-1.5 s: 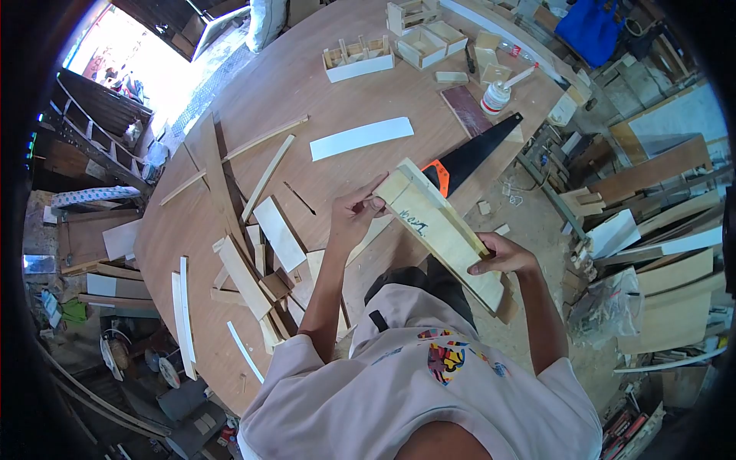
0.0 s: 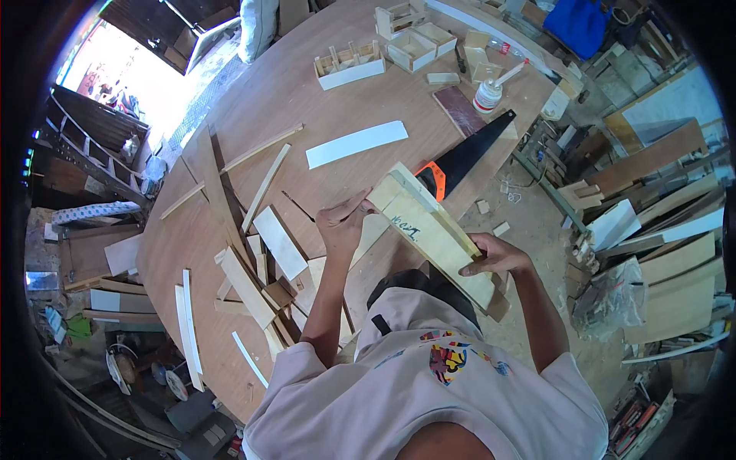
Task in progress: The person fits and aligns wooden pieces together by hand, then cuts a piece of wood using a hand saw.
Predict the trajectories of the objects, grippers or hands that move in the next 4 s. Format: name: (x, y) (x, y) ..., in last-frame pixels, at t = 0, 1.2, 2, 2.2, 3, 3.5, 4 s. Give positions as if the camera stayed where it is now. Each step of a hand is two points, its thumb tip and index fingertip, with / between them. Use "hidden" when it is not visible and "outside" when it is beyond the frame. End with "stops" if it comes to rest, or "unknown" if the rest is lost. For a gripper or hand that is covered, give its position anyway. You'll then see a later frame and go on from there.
stacked pale wooden planks with handwriting: (435, 233) (425, 215) (417, 200) (418, 197) (413, 195) (420, 194) (426, 195)
left hand: (365, 203)/(368, 189) (424, 228)/(422, 219) (370, 193)/(370, 195) (373, 191)/(373, 195) (372, 192)/(367, 206) (386, 197)/(384, 192) (354, 190)/(365, 187)
right hand: (462, 275)/(451, 253) (452, 257)/(446, 231) (516, 226)/(491, 221) (497, 219)/(486, 214) (492, 218)/(483, 213) (490, 215)/(483, 210) (498, 220)/(491, 216)

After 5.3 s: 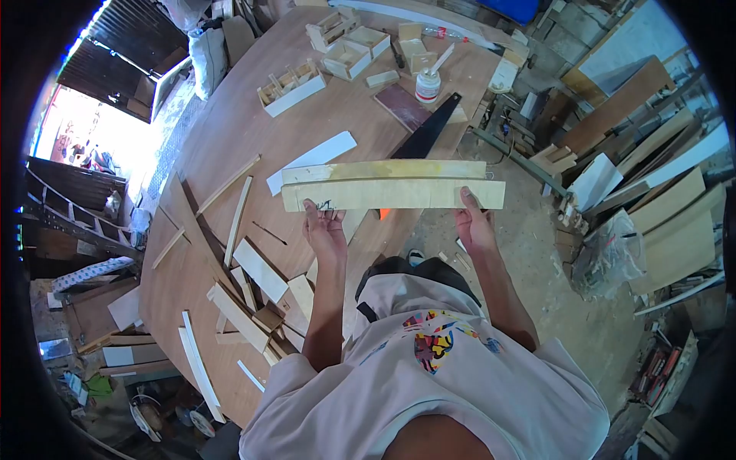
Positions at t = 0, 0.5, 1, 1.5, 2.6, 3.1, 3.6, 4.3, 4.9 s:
stacked pale wooden planks with handwriting: (392, 186) (420, 161) (436, 150) (433, 148) (429, 155) (426, 159) (426, 160) (428, 199) (460, 235)
left hand: (304, 201)/(318, 200) (335, 177)/(316, 166) (355, 165)/(318, 150) (352, 164)/(316, 147) (360, 166)/(332, 153) (338, 175)/(325, 166) (330, 175)/(314, 165) (361, 200)/(358, 196) (409, 217)/(404, 216)
right hand: (463, 194)/(475, 177) (503, 176)/(503, 162) (535, 169)/(529, 154) (528, 168)/(523, 153) (510, 166)/(502, 159) (492, 160)/(496, 154) (498, 165)/(502, 154) (480, 204)/(480, 199) (503, 250)/(503, 246)

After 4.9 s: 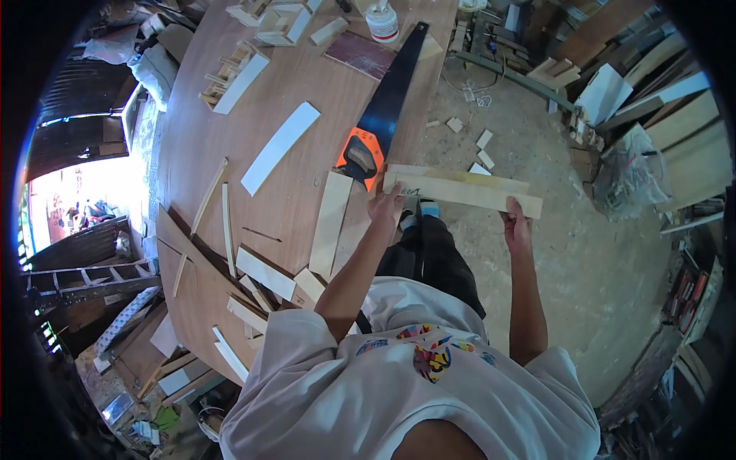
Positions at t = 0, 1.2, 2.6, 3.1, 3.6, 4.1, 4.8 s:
stacked pale wooden planks with handwriting: (462, 190) (409, 165) (403, 164) (406, 168) (410, 176) (417, 181) (399, 173)
left hand: (398, 182)/(393, 180) (347, 158)/(336, 157) (349, 158)/(340, 155) (349, 159)/(340, 156) (350, 168)/(343, 164) (343, 172)/(342, 168) (348, 173)/(339, 157)
right hand: (515, 200)/(515, 194) (461, 181)/(458, 177) (438, 189)/(438, 162) (404, 181)/(396, 155) (386, 169)/(387, 149) (367, 132)/(369, 131) (364, 133)/(366, 130)

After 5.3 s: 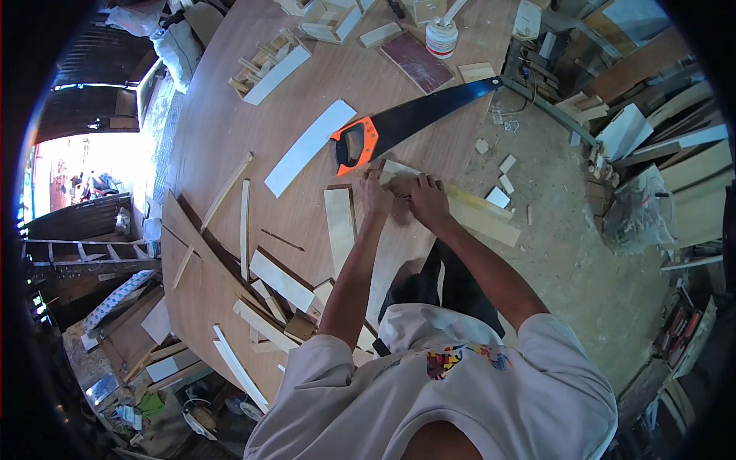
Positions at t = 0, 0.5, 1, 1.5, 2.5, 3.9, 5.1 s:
stacked pale wooden planks with handwriting: (455, 205) (453, 204) (456, 198) (454, 196) (456, 192) (447, 188) (449, 188)
left hand: (383, 190)/(379, 171) (383, 186)/(381, 172) (386, 181)/(383, 170) (381, 180)/(380, 172) (381, 180)/(380, 172) (397, 183)/(386, 175) (397, 182)/(383, 174)
right hand: (410, 205)/(415, 183) (412, 203)/(413, 183) (413, 199)/(414, 176) (390, 189)/(392, 170) (392, 186)/(394, 173) (490, 218)/(495, 193) (495, 220)/(495, 196)

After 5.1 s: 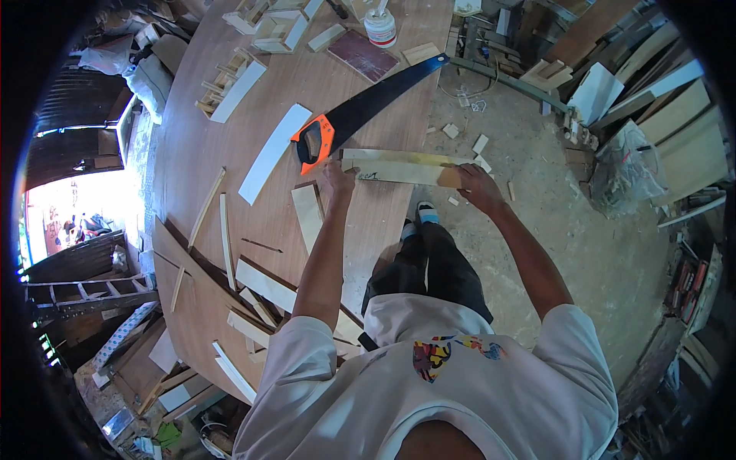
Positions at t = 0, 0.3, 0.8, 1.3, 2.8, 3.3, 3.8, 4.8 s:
stacked pale wooden planks with handwriting: (409, 168) (408, 168) (409, 167) (411, 168) (369, 182) stops
left hand: (359, 171)/(345, 166) (359, 169)/(347, 166) (359, 172)/(343, 163) (356, 170)/(341, 156) (313, 174)/(301, 168) (310, 176)/(300, 158) (309, 178)/(301, 164) (301, 171)/(298, 155)
right hand: (461, 191)/(455, 167) (460, 191)/(455, 167) (461, 191)/(456, 167) (472, 178)/(473, 169) (423, 196)/(426, 193) (418, 190)/(435, 169) (379, 198)/(379, 177) (311, 183)/(311, 169)

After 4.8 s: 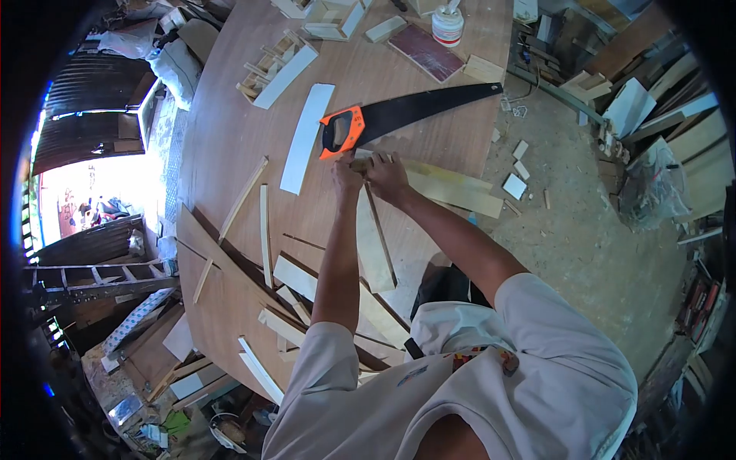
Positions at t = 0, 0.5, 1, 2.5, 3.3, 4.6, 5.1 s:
hand saw with orange handle: (403, 112) (403, 112) (403, 112) (403, 112) (407, 115) (566, 210) (505, 205)
right hand: (370, 181)/(371, 166) (364, 178)/(366, 163) (363, 178)/(364, 164) (402, 159)/(403, 151) (316, 134)/(327, 126) (574, 284)/(581, 272) (496, 207)/(505, 216)

